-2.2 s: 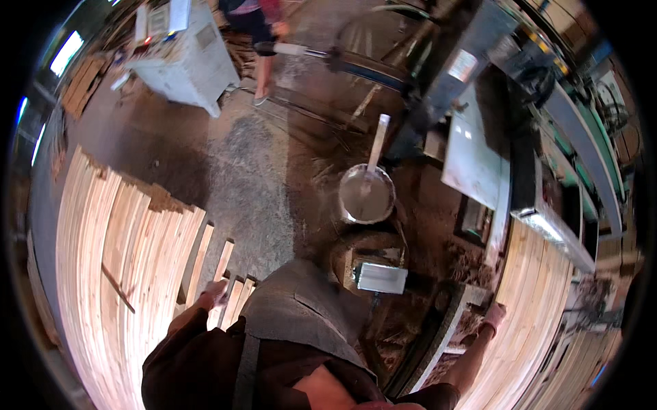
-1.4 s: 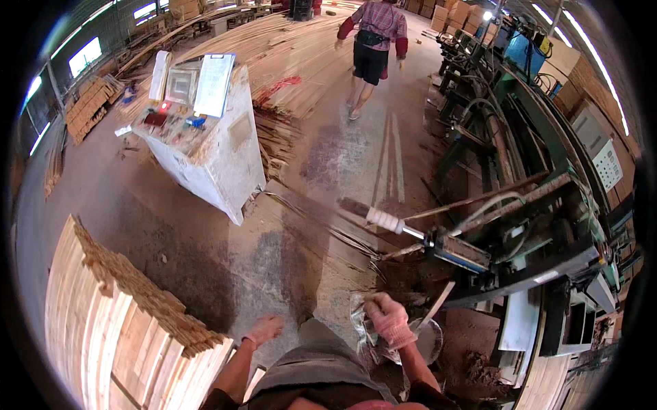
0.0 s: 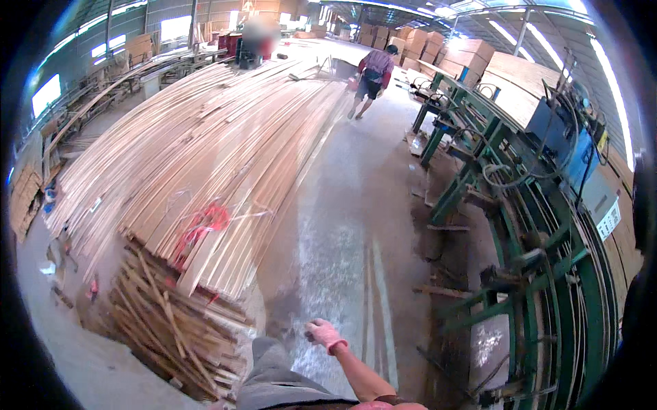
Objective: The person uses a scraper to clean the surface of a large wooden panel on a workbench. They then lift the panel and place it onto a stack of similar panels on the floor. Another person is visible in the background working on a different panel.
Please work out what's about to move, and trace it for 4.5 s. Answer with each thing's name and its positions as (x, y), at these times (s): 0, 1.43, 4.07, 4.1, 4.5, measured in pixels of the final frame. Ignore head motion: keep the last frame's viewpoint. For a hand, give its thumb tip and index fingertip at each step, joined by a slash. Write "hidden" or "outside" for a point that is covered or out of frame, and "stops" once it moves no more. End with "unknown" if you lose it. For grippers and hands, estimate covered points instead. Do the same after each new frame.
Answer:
left hand: (228, 398)/(229, 403) (318, 119)/(318, 121) (378, 79)/(377, 79) (380, 77)/(379, 78) (390, 84)/(389, 84)
right hand: (308, 328)/(308, 332) (372, 159)/(373, 162) (397, 91)/(396, 91) (398, 91)/(396, 92) (409, 90)/(408, 91)

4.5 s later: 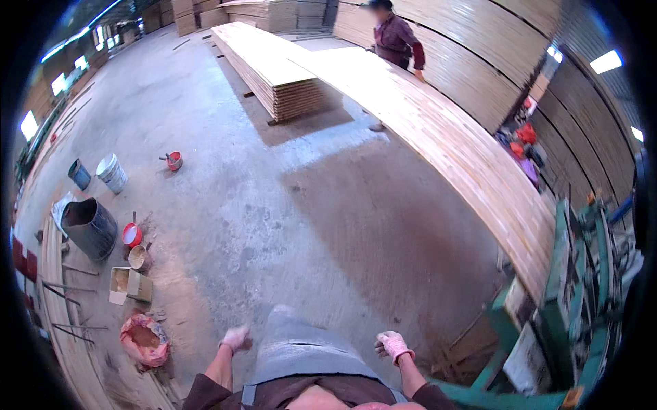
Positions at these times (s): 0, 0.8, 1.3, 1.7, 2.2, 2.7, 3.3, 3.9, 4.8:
large laminated wooden panel: (441, 128) (441, 128) (409, 110) (430, 133) (424, 157) (454, 165) (448, 156) (453, 165) (345, 103)
left hand: (252, 336)/(250, 335) (381, 139)/(382, 150) (384, 119)/(385, 127) (351, 92)/(354, 98) (367, 111)/(369, 118) (371, 116)/(372, 124) (380, 124)/(382, 131) (370, 129)/(371, 136) (336, 141)/(333, 144)
right hand: (382, 339)/(380, 341) (397, 237)/(395, 242) (449, 192)/(446, 195) (456, 184)/(458, 188) (413, 150)/(406, 152) (484, 224)/(478, 232) (406, 147)/(399, 149) (495, 240)/(488, 247) (393, 214)/(385, 215)

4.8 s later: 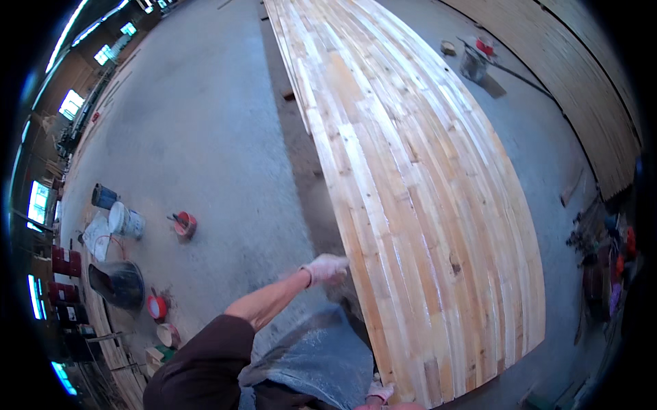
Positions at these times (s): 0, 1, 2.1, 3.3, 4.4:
large laminated wooden panel: (395, 138) (424, 221) (465, 260) (470, 269) (468, 257)
left hand: (341, 276)/(339, 273) (211, 371)/(213, 376) (347, 287)/(349, 296) (348, 282)/(350, 291) (338, 281)/(338, 287)
right hand: (397, 381)/(390, 374) (381, 375)/(379, 368) (377, 402)/(375, 394) (378, 394)/(375, 388) (368, 394)/(363, 389)

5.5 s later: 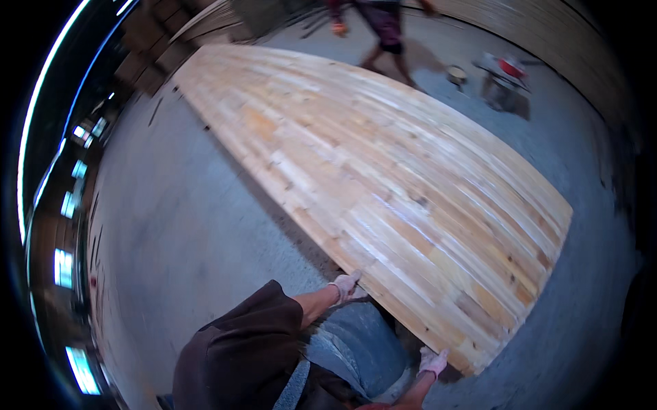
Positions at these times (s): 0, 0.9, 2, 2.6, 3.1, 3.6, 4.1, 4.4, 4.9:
large laminated wooden panel: (328, 154) (343, 111) stops
left hand: (361, 270)/(364, 277) (276, 328)/(281, 334) (174, 258)/(175, 258) (141, 171)/(145, 170) (146, 158)/(148, 160) (139, 126)/(141, 127) (141, 133)/(140, 134) (143, 113)/(145, 114) (154, 93)/(155, 95)
right hand: (450, 349)/(442, 343) (384, 336)/(383, 339) (215, 169)/(218, 175) (195, 151)/(199, 153) (166, 114)/(167, 117) (174, 121)/(176, 122) (169, 100)/(170, 101) (167, 110)/(168, 111) (167, 99)/(168, 101)

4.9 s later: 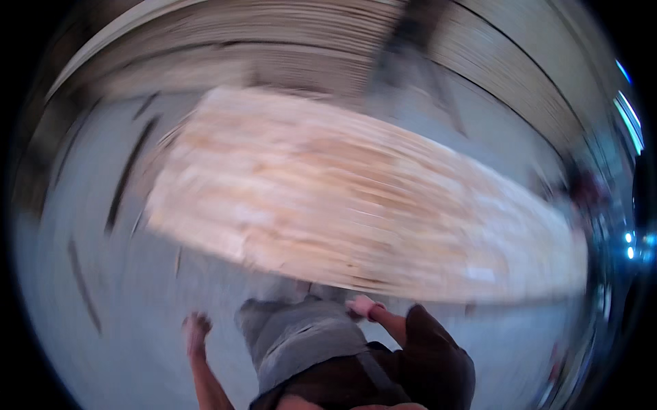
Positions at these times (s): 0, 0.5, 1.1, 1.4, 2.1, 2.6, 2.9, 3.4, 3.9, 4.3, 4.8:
large laminated wooden panel: (395, 200) (350, 190) (344, 198) (347, 200) (250, 173) (278, 200) (280, 199) (306, 198) (423, 198) stops
left hand: (189, 316)/(197, 316) (135, 215)/(138, 219) (144, 206)/(143, 209) (144, 206)/(143, 210) (143, 212)/(148, 218) (129, 213)/(132, 218) (128, 211)/(131, 215) (132, 214)/(134, 219) (169, 277)/(167, 284) (264, 299)/(259, 304) (449, 272)/(443, 276)
right hand: (345, 310)/(347, 308) (262, 350)/(264, 354) (232, 358)/(237, 363) (232, 354)/(236, 357) (232, 318)/(235, 328) (228, 243)/(230, 249) (227, 244)/(230, 249) (226, 250)/(228, 255) (279, 330)/(276, 333) (361, 341)/(355, 341) (375, 400)/(369, 403)

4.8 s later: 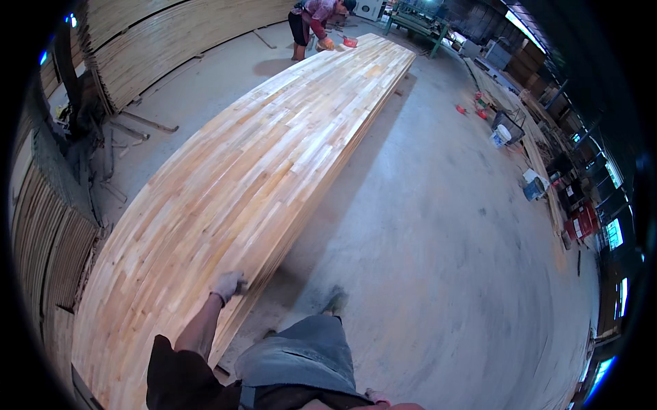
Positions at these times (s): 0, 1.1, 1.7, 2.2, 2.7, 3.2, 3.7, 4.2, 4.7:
left hand: (240, 275)/(243, 283) (404, 124)/(402, 131) (391, 96)/(393, 99) (399, 107)/(399, 113) (388, 94)/(389, 98) (397, 100)/(399, 103) (394, 89)/(397, 92) (416, 85)/(415, 89) (415, 72)/(416, 76)
right hand: (366, 386)/(369, 388) (442, 209)/(443, 213) (442, 147)/(443, 150) (432, 99)/(432, 103) (430, 99)/(432, 103) (425, 88)/(426, 91) (439, 102)/(441, 106) (444, 91)/(444, 94) (452, 89)/(452, 92)

